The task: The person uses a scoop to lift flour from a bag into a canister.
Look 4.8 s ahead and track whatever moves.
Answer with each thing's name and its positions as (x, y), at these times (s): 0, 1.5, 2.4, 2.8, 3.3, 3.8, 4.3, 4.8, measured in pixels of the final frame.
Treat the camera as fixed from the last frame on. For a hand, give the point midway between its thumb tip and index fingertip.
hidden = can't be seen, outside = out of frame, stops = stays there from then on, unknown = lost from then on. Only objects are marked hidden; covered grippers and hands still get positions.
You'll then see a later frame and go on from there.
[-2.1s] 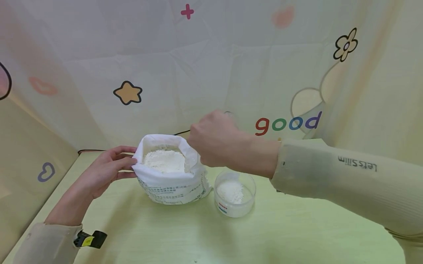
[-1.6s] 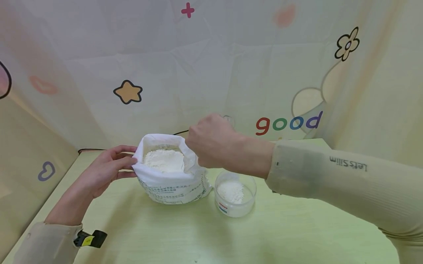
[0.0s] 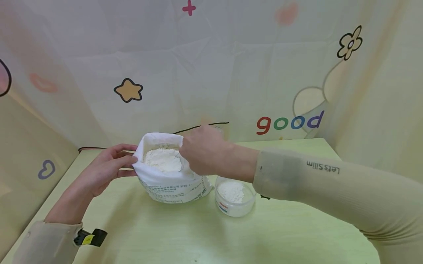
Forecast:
clear plastic scoop: (182, 161) (181, 158) (179, 158) (180, 158) (183, 155) (186, 153) (188, 151) (192, 150)
right hand: (201, 154) (203, 153) (201, 155) (203, 154) (207, 152) (212, 151) (216, 150) (219, 149)

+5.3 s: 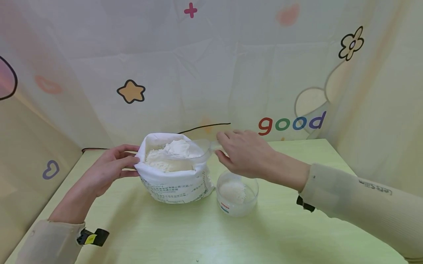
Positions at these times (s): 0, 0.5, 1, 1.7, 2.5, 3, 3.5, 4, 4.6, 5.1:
clear plastic scoop: (197, 150) (205, 150) (216, 150) (233, 153) (247, 157) (256, 167) (260, 171) (260, 174) stops
right hand: (225, 150) (231, 148) (241, 149) (257, 152) (270, 157) (278, 164) (281, 169) stops

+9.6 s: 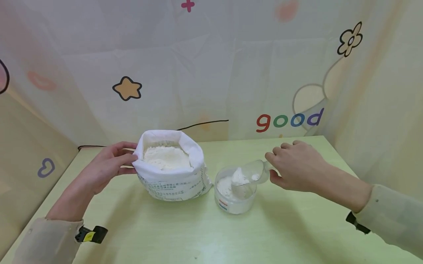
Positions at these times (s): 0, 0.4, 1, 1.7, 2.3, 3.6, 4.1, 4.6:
clear plastic scoop: (254, 175) (255, 174) (255, 174) (254, 175) (255, 171) (255, 152) (249, 146) (240, 143)
right hand: (274, 166) (273, 167) (274, 166) (274, 166) (274, 165) (278, 151) (274, 144) (264, 139)

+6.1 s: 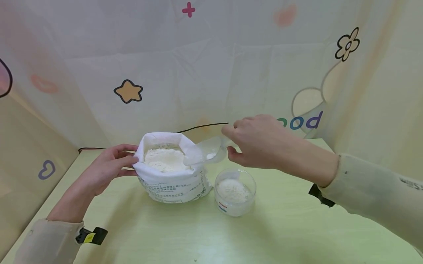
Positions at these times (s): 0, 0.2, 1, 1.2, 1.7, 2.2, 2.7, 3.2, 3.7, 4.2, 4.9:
clear plastic scoop: (209, 150) (208, 151) (201, 155) (197, 157) (190, 159) (187, 164) (185, 165) (183, 167) (183, 167) (180, 165) (181, 160)
right hand: (236, 145) (234, 146) (226, 149) (221, 147) (211, 143) (202, 142) (198, 146) (193, 151) (193, 153) (196, 154) (202, 152)

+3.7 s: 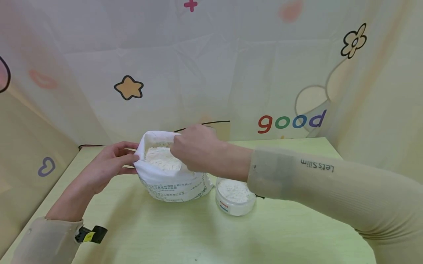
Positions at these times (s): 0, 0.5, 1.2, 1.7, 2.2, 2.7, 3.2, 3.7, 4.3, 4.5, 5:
clear plastic scoop: (184, 166) (181, 164) (182, 159) (182, 157) (182, 158) (183, 156) (183, 155) (185, 152) (188, 150) (189, 150) (193, 150)
right hand: (195, 151) (197, 153) (203, 151) (206, 153) (205, 155) (206, 156) (207, 155) (211, 152) (216, 150) (217, 150) (219, 148)

